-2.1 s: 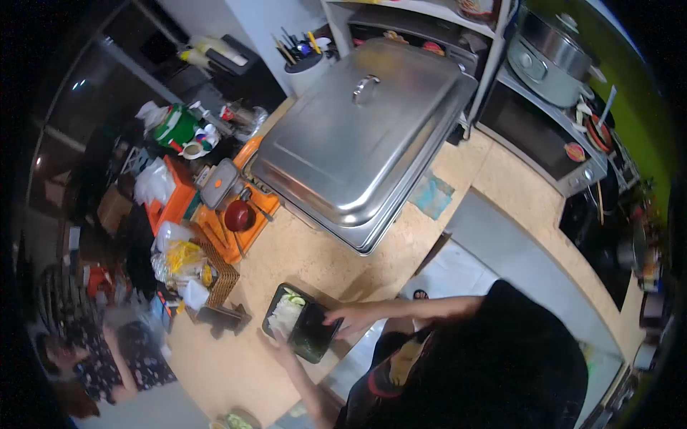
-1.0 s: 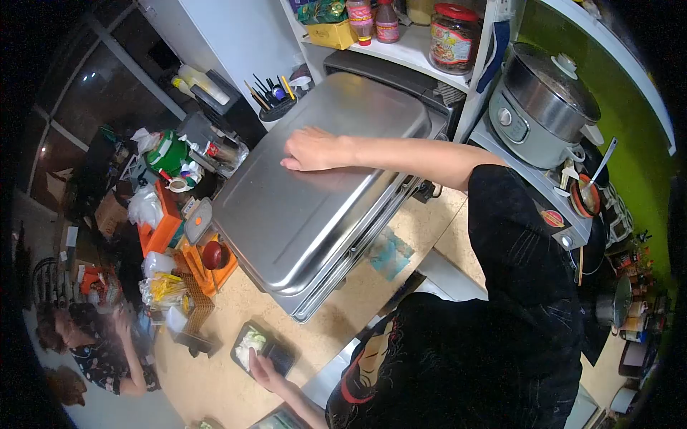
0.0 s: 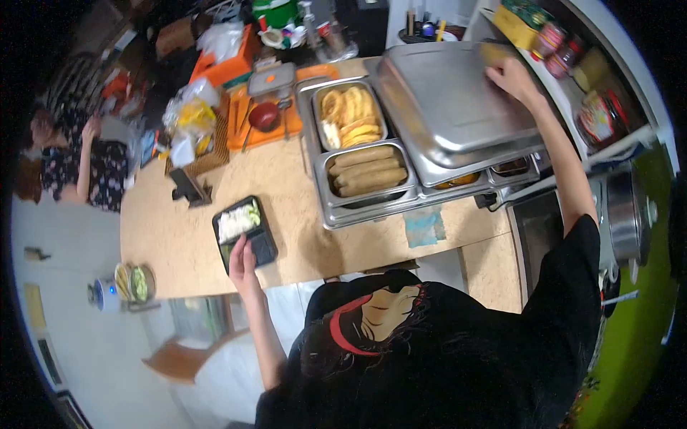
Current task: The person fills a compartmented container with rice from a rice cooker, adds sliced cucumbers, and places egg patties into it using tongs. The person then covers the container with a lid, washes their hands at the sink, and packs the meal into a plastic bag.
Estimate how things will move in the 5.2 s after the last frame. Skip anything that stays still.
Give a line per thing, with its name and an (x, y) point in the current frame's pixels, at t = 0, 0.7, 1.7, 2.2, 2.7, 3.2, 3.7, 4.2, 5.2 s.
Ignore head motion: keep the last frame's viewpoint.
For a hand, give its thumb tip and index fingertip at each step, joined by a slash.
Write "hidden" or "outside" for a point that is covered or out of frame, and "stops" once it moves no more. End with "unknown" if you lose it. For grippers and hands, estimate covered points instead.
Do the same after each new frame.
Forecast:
steel chafing dish lid: (467, 99) (482, 103) stops
metal tongs: (240, 114) (240, 114) (240, 114) (237, 115) (248, 104) (375, 138) (370, 106) (345, 86) (383, 94)
round egg patty: (333, 105) (333, 105) (333, 105) (333, 105) (333, 105) (333, 105) (333, 105) (326, 102) (350, 107)
left hand: (247, 249)/(243, 238) (234, 242)/(234, 232) (256, 149)/(258, 142) (242, 133)/(242, 132) (251, 137)/(250, 138) (373, 208)/(370, 195) (309, 214)/(314, 208) (261, 223)/(264, 222) (344, 116)/(336, 102)
right hand: (489, 70)/(495, 69) (358, 123)/(372, 125) (356, 130)/(363, 130) (358, 125)/(361, 127) (356, 137)/(362, 121) (358, 146)/(383, 125) (378, 93)/(360, 67) (352, 82)/(337, 75) (402, 100)/(389, 80)

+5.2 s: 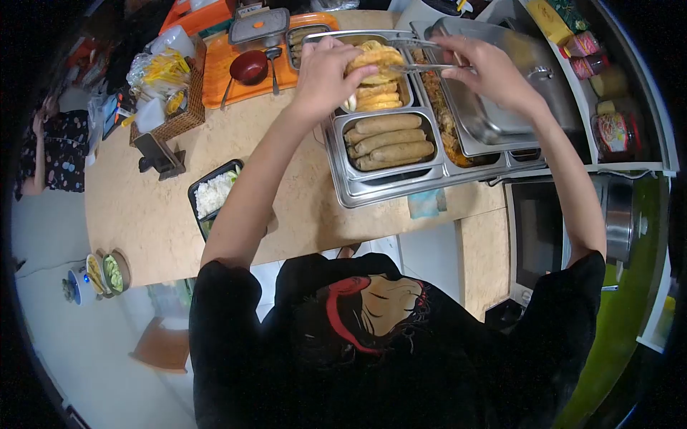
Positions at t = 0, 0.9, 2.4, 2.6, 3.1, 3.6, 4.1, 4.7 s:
metal tongs: (421, 56) (440, 49) (389, 70) (397, 60) (423, 66) (401, 73) (404, 71) (405, 81)
round egg patty: (376, 63) (235, 214) (246, 219) stops
left hand: (375, 74)/(363, 56) (231, 217)/(221, 206) (237, 202)/(234, 190) (246, 172)/(244, 160) (371, 86)/(362, 76) (368, 78)/(364, 75) (375, 88)/(363, 75) (374, 81)/(364, 66)
right hand: (450, 70)/(438, 44) (452, 59)/(448, 29) (427, 69)/(409, 56) (430, 65)/(416, 49) (452, 79)/(438, 53) (421, 82)/(412, 65) (429, 75)/(418, 57) (437, 78)/(424, 69)

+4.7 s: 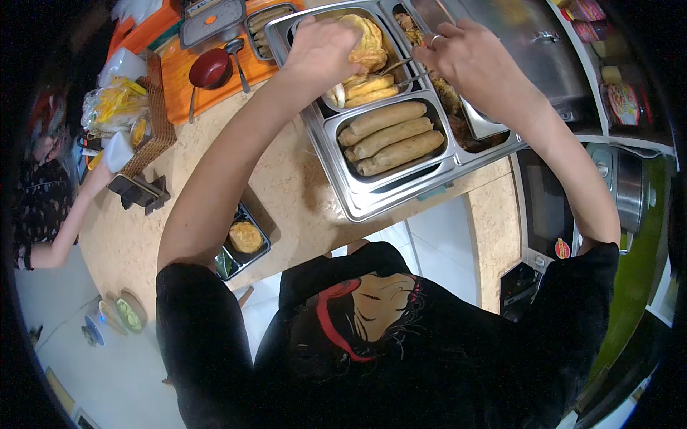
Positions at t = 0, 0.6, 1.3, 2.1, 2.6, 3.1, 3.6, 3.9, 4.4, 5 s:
steel chafing dish lid: (510, 54) (510, 54) (510, 54) (510, 54) (510, 54) (510, 54) (510, 54) (514, 54) (488, 38) (439, 45)
metal tongs: (408, 71) (398, 64) (414, 61) (286, 223) (253, 236) (255, 242) (242, 336) (271, 340) (276, 368) (238, 374)
round egg patty: (370, 85) (374, 71) (374, 66) (242, 205) (243, 236) stops
left hand: (361, 66)/(346, 49) (367, 80)/(354, 67) (327, 13)/(319, 8) (182, 282)/(182, 273) (194, 302)/(196, 294) (197, 299)/(200, 291) (246, 356)/(249, 290) (254, 341)/(259, 305) (268, 366)/(253, 343) (225, 372)/(213, 350)
right hand: (445, 60)/(427, 49) (431, 58)/(415, 41) (433, 64)/(422, 43) (315, 238)/(299, 195) (260, 240)/(264, 224) (270, 249)/(267, 231) (277, 351)/(259, 327) (560, 74)/(561, 57) (530, 19)/(533, 19) (489, 6)/(496, 17)

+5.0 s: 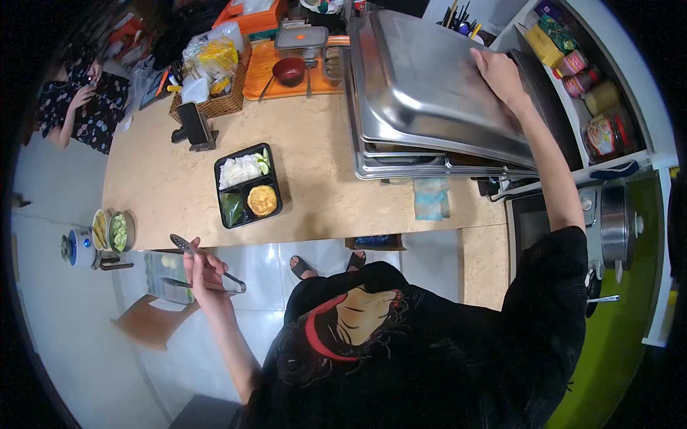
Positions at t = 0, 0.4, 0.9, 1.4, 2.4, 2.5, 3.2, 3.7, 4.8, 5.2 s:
black compartment meal container: (248, 186) (248, 186) (248, 186) (248, 186) (224, 197) (205, 207) (190, 215) (195, 219) (174, 199) (185, 206)
metal tongs: (204, 271) (191, 280) (206, 266) (207, 203) (250, 165) (221, 183) (257, 86) (261, 79) hidden hidden
left hand: (195, 256)/(197, 238) (184, 266)/(186, 251) (201, 252)/(203, 236) (203, 200)/(209, 172) (183, 194)/(194, 196) (164, 202)/(175, 206) (150, 211)/(163, 216) (153, 219)/(168, 219) (131, 199)/(137, 195) (131, 202)/(145, 201)
right hand: (474, 52)/(484, 64) (458, 69)/(471, 80) (453, 74)/(469, 78) (224, 245)/(226, 208) (250, 189)/(249, 181) (227, 208)/(224, 192) (257, 104)/(270, 91) (253, 90)/(271, 80) (172, 71)/(178, 68) (196, 57)/(198, 55)

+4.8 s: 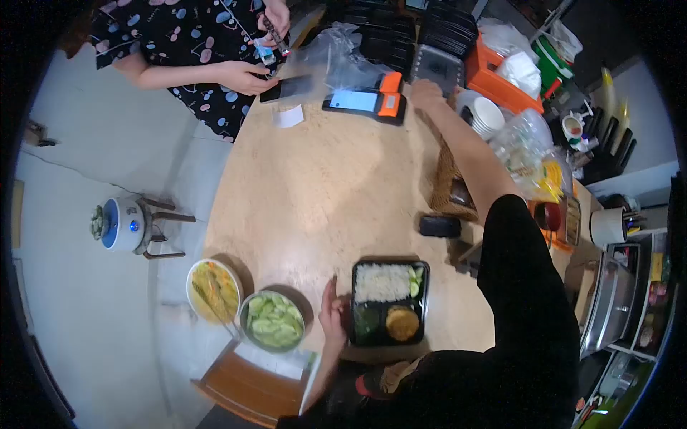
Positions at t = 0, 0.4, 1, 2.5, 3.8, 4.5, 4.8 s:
black compartment meal container: (389, 302) (406, 316) stops
clear plastic lid with logo: (437, 71) (437, 71) (432, 63) (505, 291) (526, 424) (524, 324) (442, 348)
clear plastic lid with logo: hidden hidden hidden (481, 254) (506, 388) (340, 254) (332, 249)
left hand: (338, 305)/(329, 282) (346, 316)/(336, 289) (348, 320)/(337, 290) (374, 335)/(357, 321) outside/(532, 407) (299, 297)/(244, 276) (324, 277)/(295, 264)
right hand: (414, 91)/(418, 89) (428, 81)/(428, 78) (431, 79)/(428, 78) (584, 277)/(571, 276) (536, 420)/(539, 413) (568, 342)/(563, 338) (492, 315)/(484, 315)

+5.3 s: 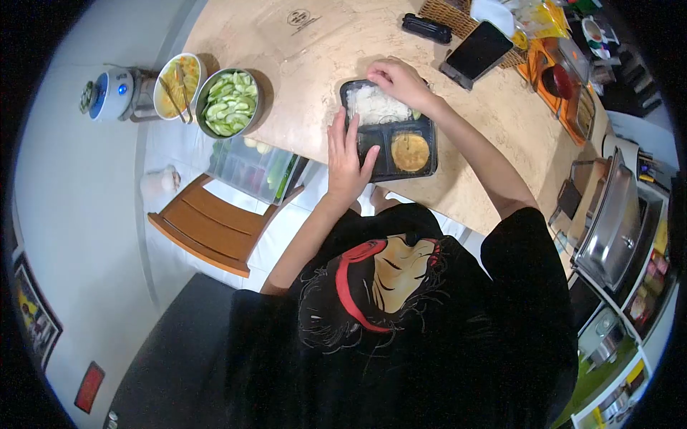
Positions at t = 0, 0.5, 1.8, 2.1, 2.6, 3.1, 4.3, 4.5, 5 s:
left hand: (375, 146)/(356, 114) (379, 144)/(366, 114) (358, 129)/(374, 81) (351, 135)/(384, 90) (353, 132)/(384, 87) (349, 124)/(376, 81) (364, 146)/(340, 123) (364, 145)/(347, 123) (357, 141)/(323, 116)
right hand: (369, 78)/(373, 76) (397, 115)/(401, 90) (427, 171)/(419, 141) (425, 170)/(418, 140) (382, 182)/(374, 161) (365, 182)/(360, 168) (426, 105)/(433, 86) (421, 109)/(431, 88) (436, 116)/(443, 104)

